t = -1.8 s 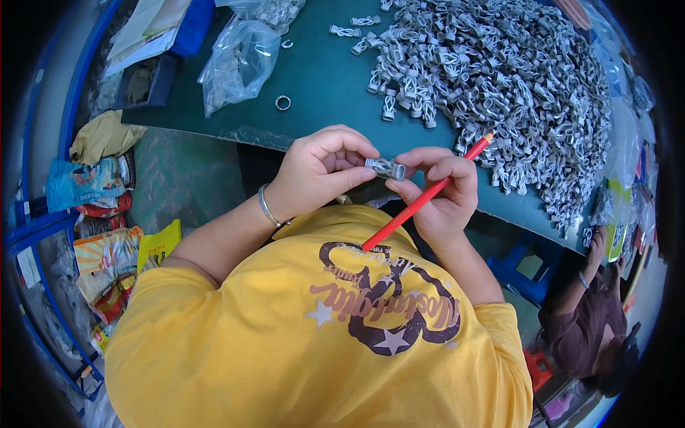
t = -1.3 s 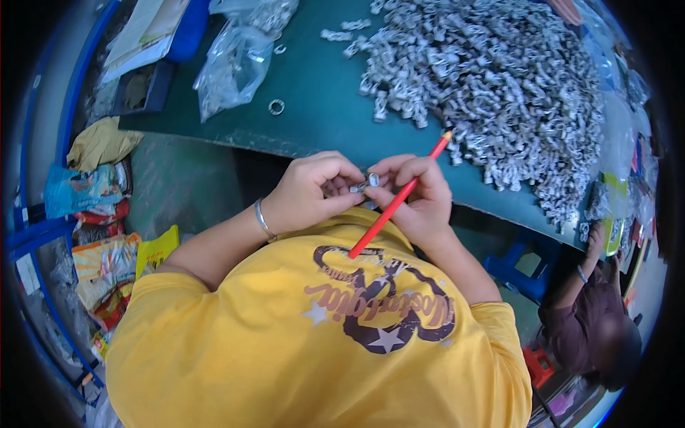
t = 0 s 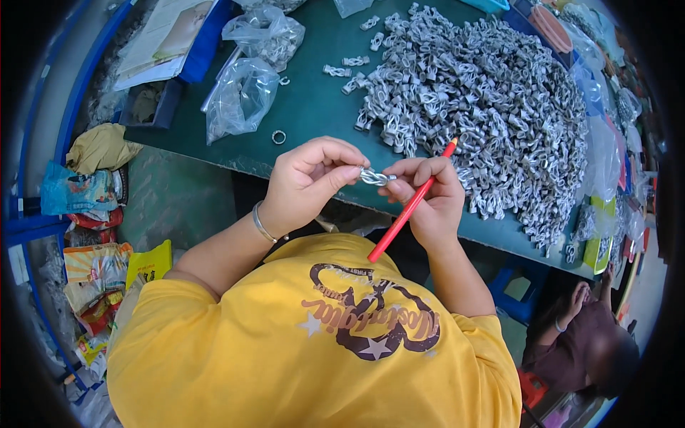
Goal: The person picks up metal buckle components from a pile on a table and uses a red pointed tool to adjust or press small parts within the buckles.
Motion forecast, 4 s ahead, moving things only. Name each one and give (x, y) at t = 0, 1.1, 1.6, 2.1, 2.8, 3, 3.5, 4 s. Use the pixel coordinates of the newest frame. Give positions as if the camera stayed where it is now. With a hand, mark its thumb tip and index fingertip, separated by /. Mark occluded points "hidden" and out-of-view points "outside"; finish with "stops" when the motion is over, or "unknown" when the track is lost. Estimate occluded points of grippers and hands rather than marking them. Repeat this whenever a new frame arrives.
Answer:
red pointed pencil tool: (413, 201) (404, 234) (421, 229) (416, 208) (411, 227) (396, 232) (418, 231) (414, 208)
metal buckle: (375, 178) (348, 222) hidden hidden hidden hidden hidden hidden
metal buckle: hidden hidden (390, 128) (381, 182) (377, 207) (363, 220) hidden hidden
metal buckle: hidden hidden hidden hidden hidden hidden (386, 142) (378, 183)
left hand: (355, 173)/(359, 161) (337, 231)/(334, 218) (382, 138)/(386, 122) (365, 188)/(371, 166) (366, 212)/(371, 196) (353, 229)/(357, 213) (379, 149)/(386, 135) (366, 190)/(371, 170)
right hand: (394, 182)/(417, 180) (378, 224)/(402, 221) (402, 203)/(421, 211) (398, 187)/(417, 188) (379, 216)/(415, 213) (371, 226)/(397, 223) (397, 210)/(419, 217) (398, 186)/(416, 188)

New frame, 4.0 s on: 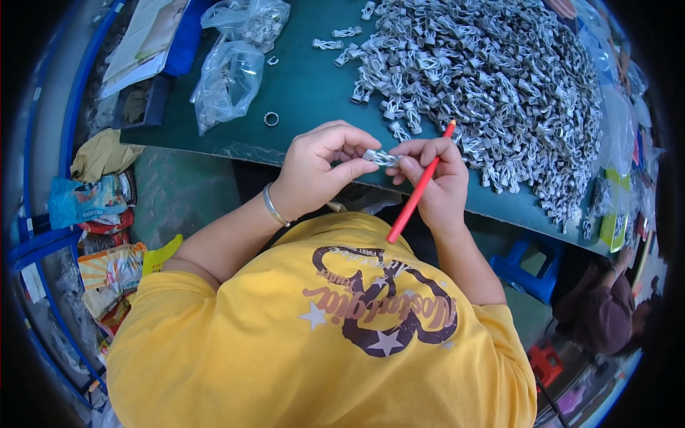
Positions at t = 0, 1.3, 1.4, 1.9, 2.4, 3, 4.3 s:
red pointed pencil tool: (422, 183) (428, 189) (436, 193) (437, 198) (436, 205) (436, 163) (429, 191)
metal buckle: (399, 132) (390, 170) (395, 171) (389, 177) (393, 178) (356, 198) hidden
metal buckle: hidden hidden hidden (413, 121) (413, 121) (413, 121) (387, 165)
left hand: (368, 167)/(372, 145) (369, 171)/(374, 144) (371, 175)/(376, 149) (374, 179)/(377, 161) (368, 184)/(372, 164) (348, 209)/(353, 201) (377, 173)/(385, 151)
right hand: (403, 160)/(422, 161) (408, 163)/(428, 169) (415, 164)/(435, 171) (404, 181)/(427, 174) (400, 192)/(442, 177) (421, 151)/(435, 154) (401, 167)/(421, 169)

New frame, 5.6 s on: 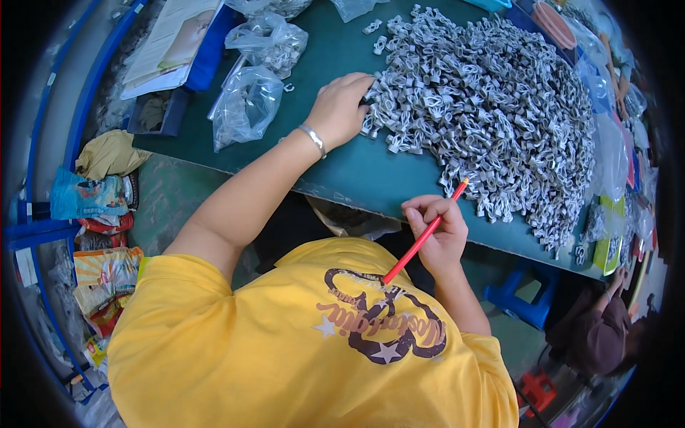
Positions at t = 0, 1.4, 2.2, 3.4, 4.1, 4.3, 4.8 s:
red pointed pencil tool: (426, 232) (435, 226) (432, 239) (370, 189) (387, 194) stops
handful of metal buckles: (371, 102) (384, 135) stops
metal buckle: hidden hidden hidden (346, 162) (356, 182) stops
left hand: (360, 104)/(372, 79) (382, 203)/(387, 185) (381, 216)/(387, 198) (330, 166)/(336, 154) (337, 186)/(344, 170) (340, 191)/(345, 173) (342, 188)/(346, 175)
right hand: (408, 211)/(425, 219) (416, 200)/(434, 201) (398, 225)/(436, 225) (365, 192)/(368, 188) (372, 187)/(388, 187) (373, 190)/(390, 191) (369, 193)/(386, 194)

